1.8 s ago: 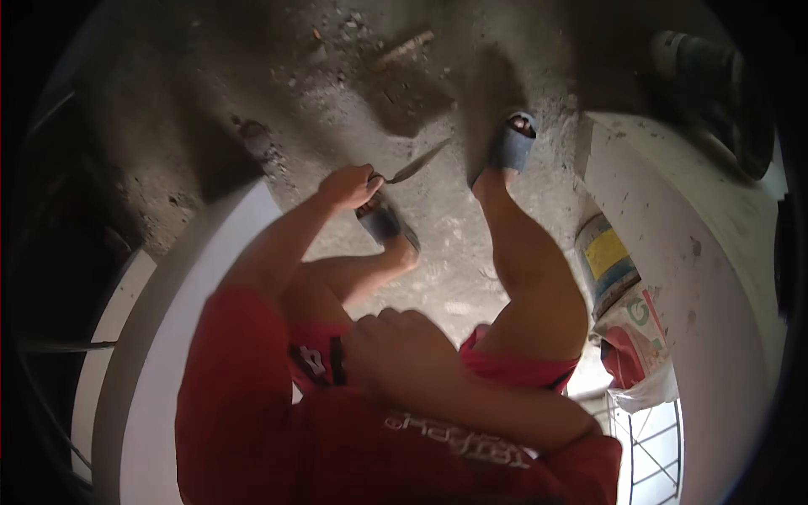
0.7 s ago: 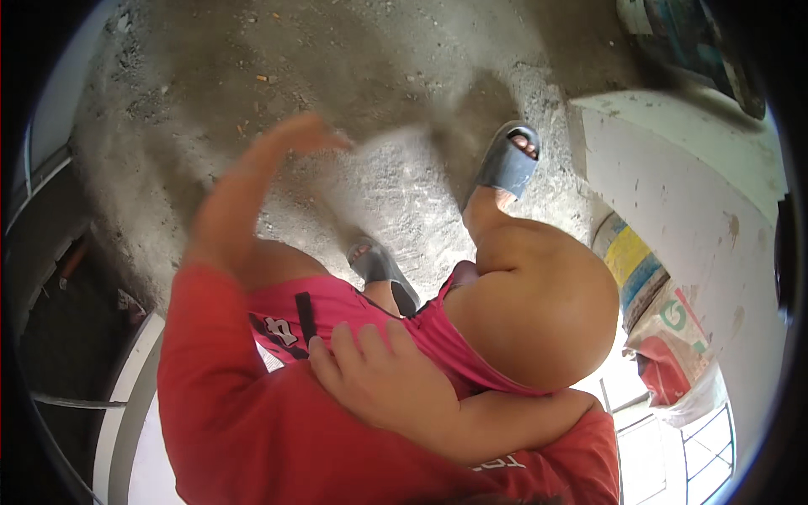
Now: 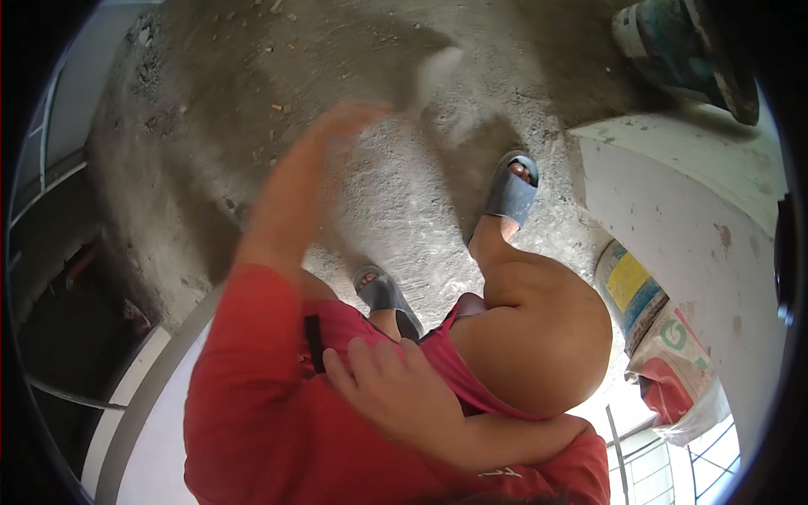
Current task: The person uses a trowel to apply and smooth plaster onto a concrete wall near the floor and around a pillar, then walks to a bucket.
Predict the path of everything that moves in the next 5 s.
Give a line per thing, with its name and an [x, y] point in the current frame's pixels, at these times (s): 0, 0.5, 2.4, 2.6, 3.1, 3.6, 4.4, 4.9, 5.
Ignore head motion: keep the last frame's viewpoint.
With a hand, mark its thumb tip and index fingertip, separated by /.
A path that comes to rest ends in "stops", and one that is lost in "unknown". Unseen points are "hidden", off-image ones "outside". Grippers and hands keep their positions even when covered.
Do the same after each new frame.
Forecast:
pointed steel trowel with blue and wood handle: [427, 82] [472, 125] [262, 253] [264, 240] [242, 241] [245, 229] [251, 248] [231, 221] [225, 205]
left hand: [389, 111]/[385, 112] [443, 138]/[426, 135] [248, 228]/[263, 224] [234, 236]/[247, 230] [218, 250]/[230, 242] [223, 241]/[240, 235] [225, 234]/[245, 225] [226, 239]/[247, 229] [231, 236]/[252, 229]
right hand: [360, 381]/[339, 347] [364, 370]/[342, 344] [266, 230]/[270, 214] [275, 210]/[278, 196] [253, 224]/[261, 206] [264, 223]/[278, 209] [265, 228]/[272, 213] [255, 220]/[266, 205] [255, 207]/[272, 198]

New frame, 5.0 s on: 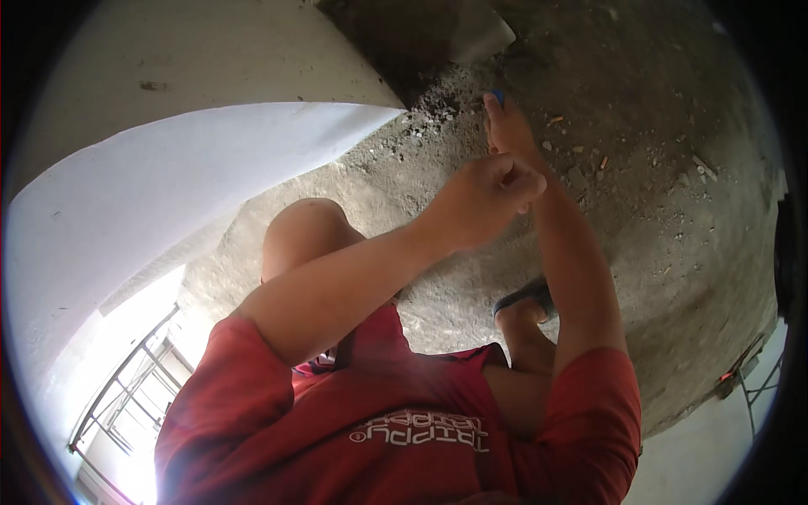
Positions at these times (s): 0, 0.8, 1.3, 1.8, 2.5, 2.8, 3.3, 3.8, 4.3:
pointed steel trowel with blue and wood handle: [481, 43] [467, 61] [502, 38] [475, 47] [470, 57] [471, 62] [460, 67] [524, 51] [515, 52]
right hand: [485, 99]/[487, 113] [466, 107]/[477, 117] [479, 90]/[490, 98] [470, 103]/[481, 108] [465, 114]/[480, 113] [465, 113]/[479, 117] [456, 123]/[473, 122] [501, 110]/[515, 118] [503, 114]/[514, 120]

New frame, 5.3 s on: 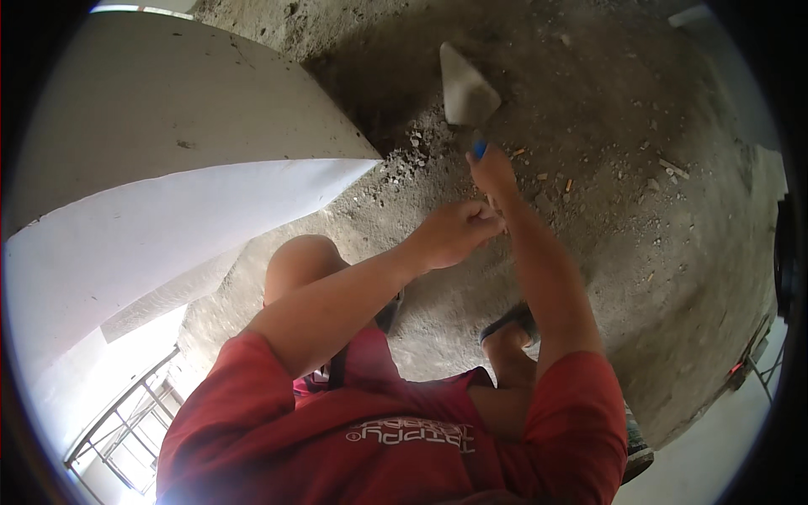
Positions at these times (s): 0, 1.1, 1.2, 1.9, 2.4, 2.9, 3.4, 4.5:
pointed steel trowel with blue and wood handle: [468, 98] [495, 78] [467, 94] [451, 91] [427, 111] [457, 78] [382, 144] [402, 169]
left hand: [500, 224]/[489, 232] [499, 226]/[490, 230] [503, 221]/[491, 224] [486, 202]/[484, 211] [495, 206]/[488, 216] [492, 205]/[489, 215] [482, 187]/[490, 206] [500, 203]/[503, 216]
right hand: [469, 154]/[482, 157] [475, 130]/[481, 143] [462, 138]/[475, 148] [447, 146]/[461, 154] [447, 153]/[459, 156] [461, 134]/[470, 137] [418, 153]/[438, 163] [439, 220]/[447, 226]

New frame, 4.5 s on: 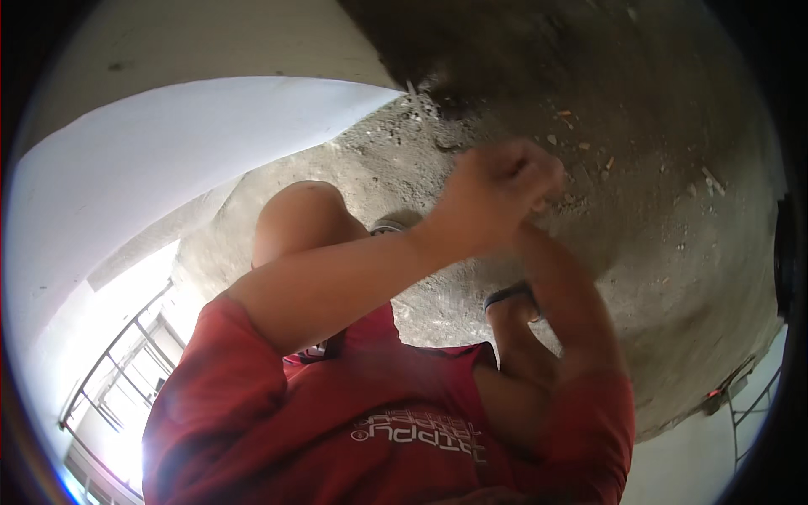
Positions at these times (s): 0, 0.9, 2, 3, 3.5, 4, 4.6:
pointed steel trowel with blue and wood handle: [423, 107] [488, 112] [393, 64] [443, 74] [488, 113] [454, 100] [479, 64]
left hand: [549, 169]/[547, 184] [511, 179]/[489, 190] [412, 110]/[403, 117] [453, 131]/[437, 136] [462, 144]/[441, 156] [434, 133]/[410, 149] [451, 116]/[440, 119]
right hand: [460, 170]/[467, 178] [486, 205]/[489, 187] [523, 273]/[530, 266] stops

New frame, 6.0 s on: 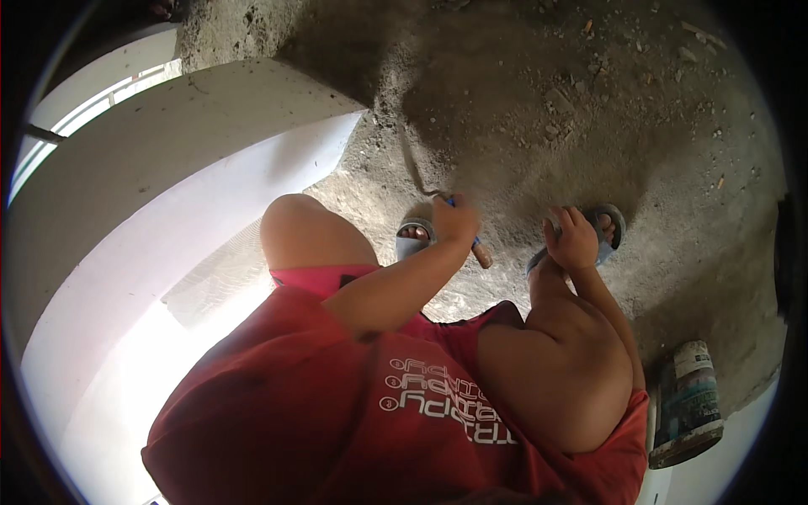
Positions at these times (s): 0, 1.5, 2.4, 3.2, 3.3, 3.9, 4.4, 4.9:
pointed steel trowel with blue and wood handle: [418, 177] [498, 219] [505, 157] [573, 169] [636, 155] [485, 76] [371, 27] [545, 14]
left hand: [458, 196]/[454, 201] [463, 209]/[462, 192] [487, 228]/[487, 201] [485, 222]/[486, 200] [485, 220]/[488, 198] [480, 169]/[481, 170] [406, 51]/[399, 59] [560, 67]/[551, 60]
right hand: [551, 221]/[556, 210] [542, 223]/[546, 220] [548, 165]/[564, 168] [616, 194]/[630, 200] [668, 189]/[672, 200] [513, 170]/[521, 164] [539, 227]/[550, 200] [533, 234]/[545, 217]

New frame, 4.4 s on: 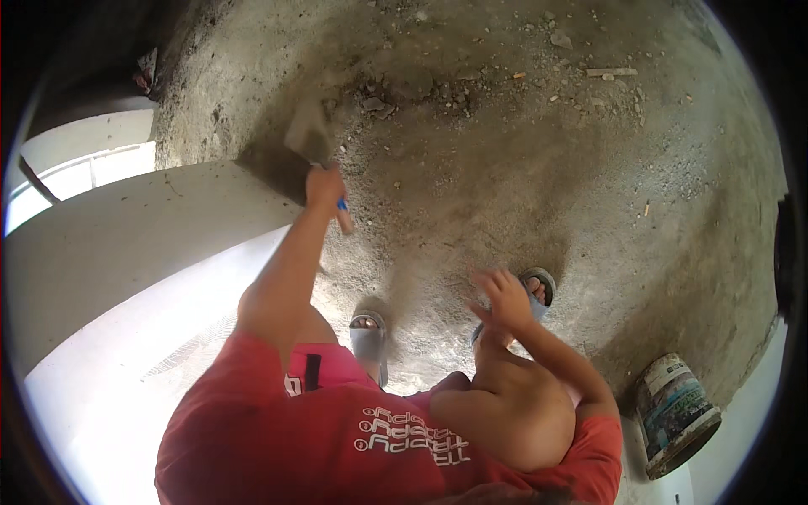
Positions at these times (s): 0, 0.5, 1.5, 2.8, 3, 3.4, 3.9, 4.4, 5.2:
pointed steel trowel with blue and wood handle: [312, 141] [457, 106] [334, 152] [250, 168] [310, 158] [256, 132] [480, 57] [533, 82] [313, 11]
left hand: [342, 163]/[337, 170] [474, 154]/[466, 149] [358, 157]/[348, 163] [305, 164]/[289, 161] [356, 179]/[339, 173] [303, 136]/[293, 145] [462, 116]/[450, 102] [541, 135]/[522, 125] [319, 34]/[321, 52]
right hand: [471, 304]/[476, 278] [468, 310]/[477, 294] [476, 310]/[486, 292] [482, 310]/[490, 290] [485, 309]/[494, 290] [472, 310]/[482, 288] [478, 309]/[489, 290] [492, 312]/[492, 297] unknown

